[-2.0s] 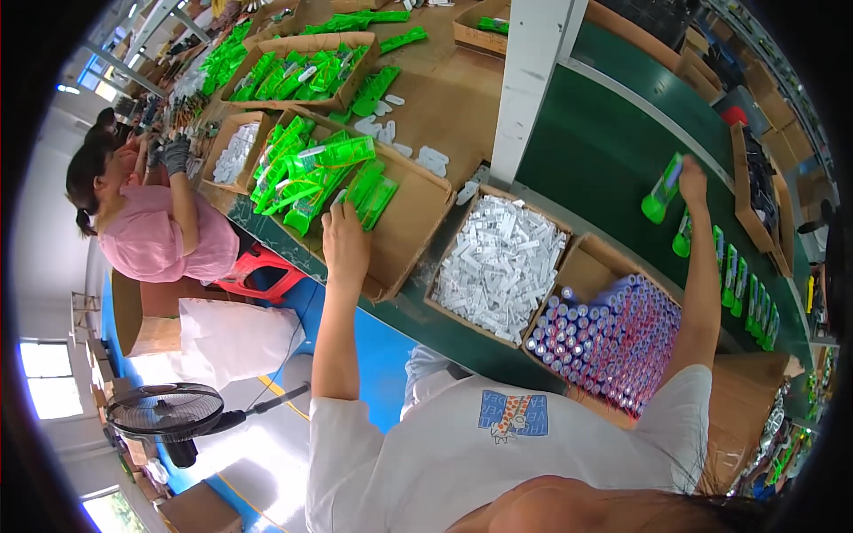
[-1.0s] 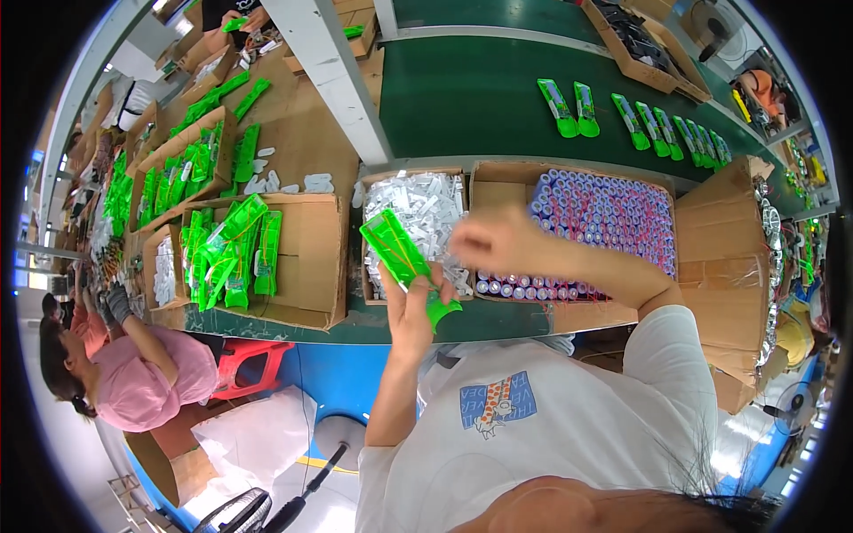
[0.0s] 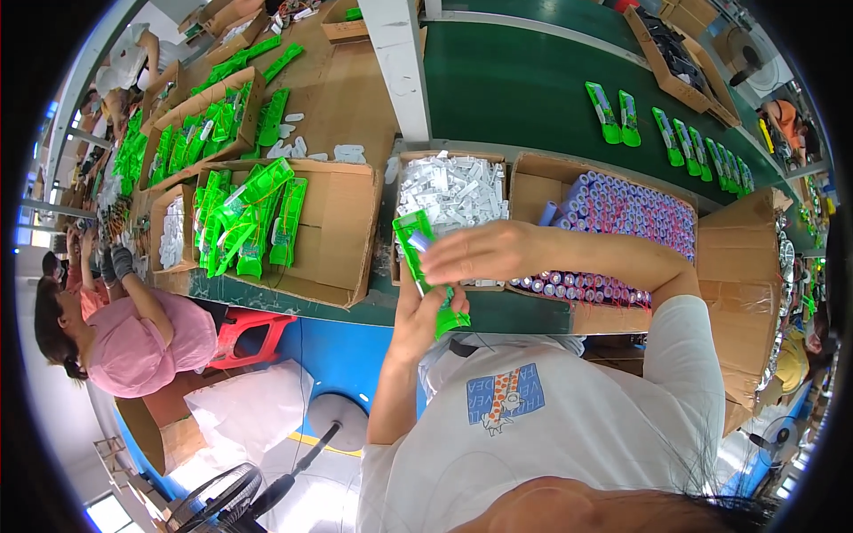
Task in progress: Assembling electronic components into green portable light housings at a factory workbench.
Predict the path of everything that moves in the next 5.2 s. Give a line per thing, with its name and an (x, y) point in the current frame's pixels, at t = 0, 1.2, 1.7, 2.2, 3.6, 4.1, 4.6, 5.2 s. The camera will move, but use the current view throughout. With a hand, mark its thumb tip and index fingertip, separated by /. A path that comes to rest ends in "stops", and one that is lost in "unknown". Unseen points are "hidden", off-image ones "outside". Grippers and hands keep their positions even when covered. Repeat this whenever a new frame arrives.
green light housing: (428, 269) (432, 279) (453, 277) (453, 279) (506, 252) (509, 276) (505, 270) (517, 257)
purple cylindrical battery: (422, 247) (420, 265) (451, 262) (452, 266) (499, 232) (502, 251) (498, 244) (512, 232)
small white plastic piece: hidden hidden (441, 226) (441, 228) (493, 186) (496, 213) (484, 210) (493, 205)
left hand: (446, 287)/(436, 249) (444, 284)/(429, 259) (460, 277)/(454, 261) (461, 281)/(452, 264) (462, 232)/(454, 209) (508, 261)/(506, 230) (506, 256)/(505, 230) (526, 248)/(523, 225)
right hand: (461, 277)/(433, 272) (448, 213)/(449, 207) (446, 233)/(451, 215) (457, 234)/(468, 231) (507, 181)/(494, 183) (511, 222)/(504, 207) (498, 204)/(485, 210) (503, 205)/(493, 203)

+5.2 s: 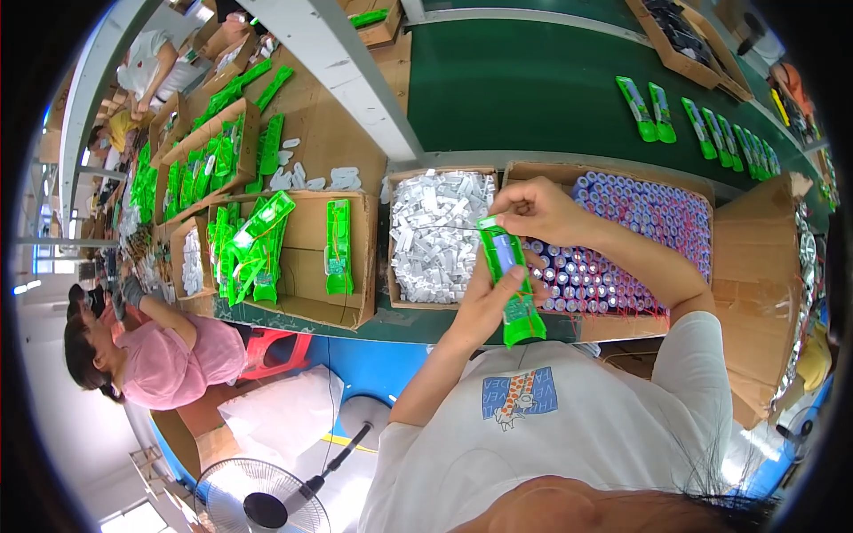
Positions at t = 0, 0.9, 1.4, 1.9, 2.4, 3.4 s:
green light housing: (510, 280) (643, 149) stops
green light housing: (339, 247) (429, 262) (447, 275) (478, 293) (452, 285) (419, 299)
purple cylindrical battery: (505, 255) (644, 143) stops
purple cylindrical battery: hidden hidden hidden (483, 224) (477, 243) (410, 288)
left hand: (521, 268)/(520, 242) (462, 278)/(436, 240) (462, 290)/(455, 262) (491, 307)/(487, 274) (453, 291)/(448, 262) (447, 300)/(426, 274)
right hand: (499, 223)/(490, 220) (470, 274)/(459, 261) (539, 221)/(544, 205) (514, 237)/(493, 222) (471, 312)/(483, 306) (454, 233)/(455, 222)

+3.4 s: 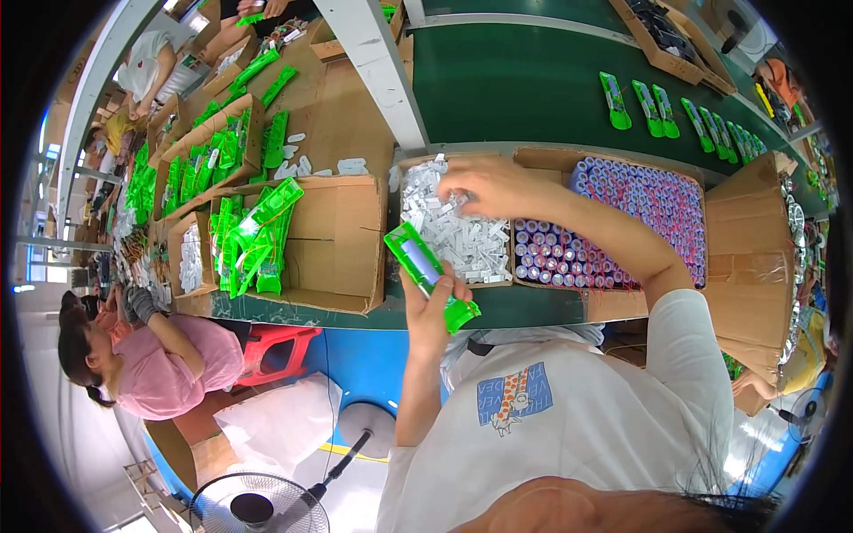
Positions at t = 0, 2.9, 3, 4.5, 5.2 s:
green light housing: (429, 274) (620, 101) stops
green light housing: (268, 211) (443, 239) (445, 244) (467, 255) (483, 284)
purple cylindrical battery: (421, 261) (617, 95) stops
left hand: (454, 280)/(432, 256) (461, 253)/(439, 212) (464, 257)/(441, 216) (473, 271)/(453, 233) (489, 297)/(482, 255)
right hand: (457, 215)/(459, 204) (499, 242)/(484, 230) (492, 242)/(480, 228) (498, 269)/(507, 259) (505, 298)/(479, 284)

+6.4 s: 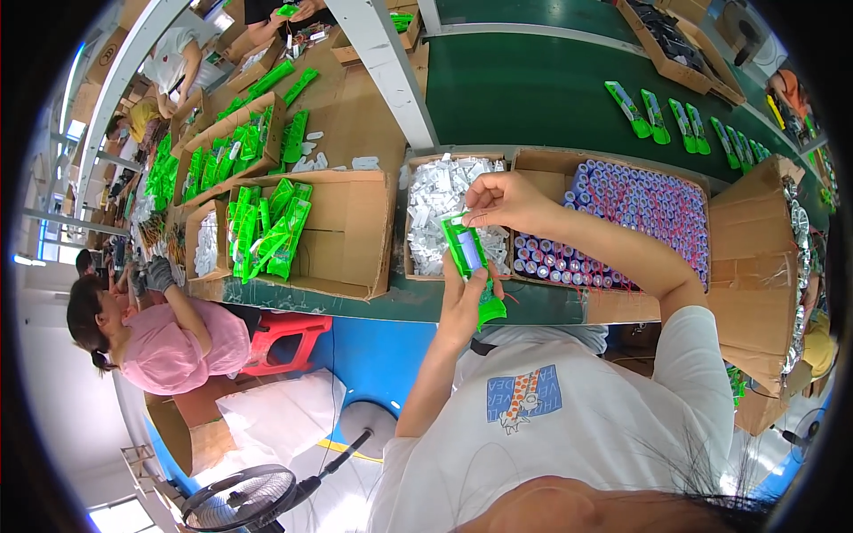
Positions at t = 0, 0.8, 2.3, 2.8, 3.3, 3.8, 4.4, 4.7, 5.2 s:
green light housing: (472, 268) (523, 247) (597, 103) stops
green light housing: hidden (281, 235) (454, 226) (477, 231) (475, 243) (492, 265) (435, 273) (438, 281) (437, 282)
purple cylindrical battery: (469, 252) (525, 229) (595, 95) stops
purple cylindrical battery: hidden hidden hidden hidden hidden (490, 240) (430, 258) (432, 264) (433, 265)
small white plastic piece: (460, 220) (509, 197) hidden hidden hidden hidden hidden hidden hidden
left hand: (481, 269)/(472, 247) (518, 240)/(521, 207) (475, 246)/(456, 210) (482, 256)/(476, 227) (487, 265)/(480, 242) (503, 271)/(498, 244) (449, 284)/(443, 257) (444, 279)/(443, 260) (443, 273)/(445, 265)
right hand: (467, 225)/(467, 208) (512, 179)/(513, 176) (480, 240)/(475, 228) (491, 249)/(498, 246) (538, 204)/(545, 194) (521, 274)/(502, 258) (468, 219)/(471, 211) (472, 225)/(473, 218) (472, 220)/(465, 213)

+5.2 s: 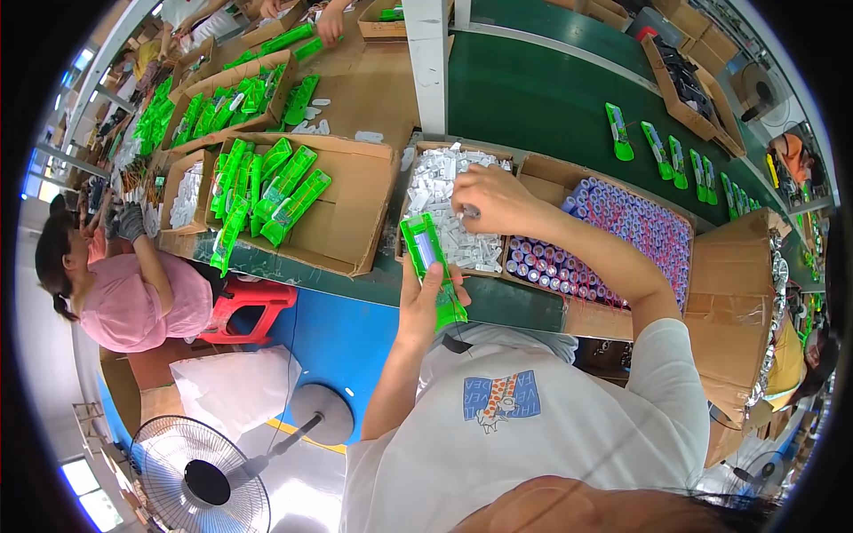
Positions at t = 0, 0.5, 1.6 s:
green light housing: (432, 269) (451, 267) (597, 112)
green light housing: (229, 236) (229, 236) (387, 223)
purple cylindrical battery: (428, 252) (446, 246) (596, 106)
small white plastic piece: (468, 211) (436, 217) hidden
left hand: (436, 261)/(436, 254) (456, 256)/(453, 248) (397, 231)/(393, 211)
right hand: (469, 214)/(464, 206) (448, 217)/(457, 209) (488, 178)/(474, 158)

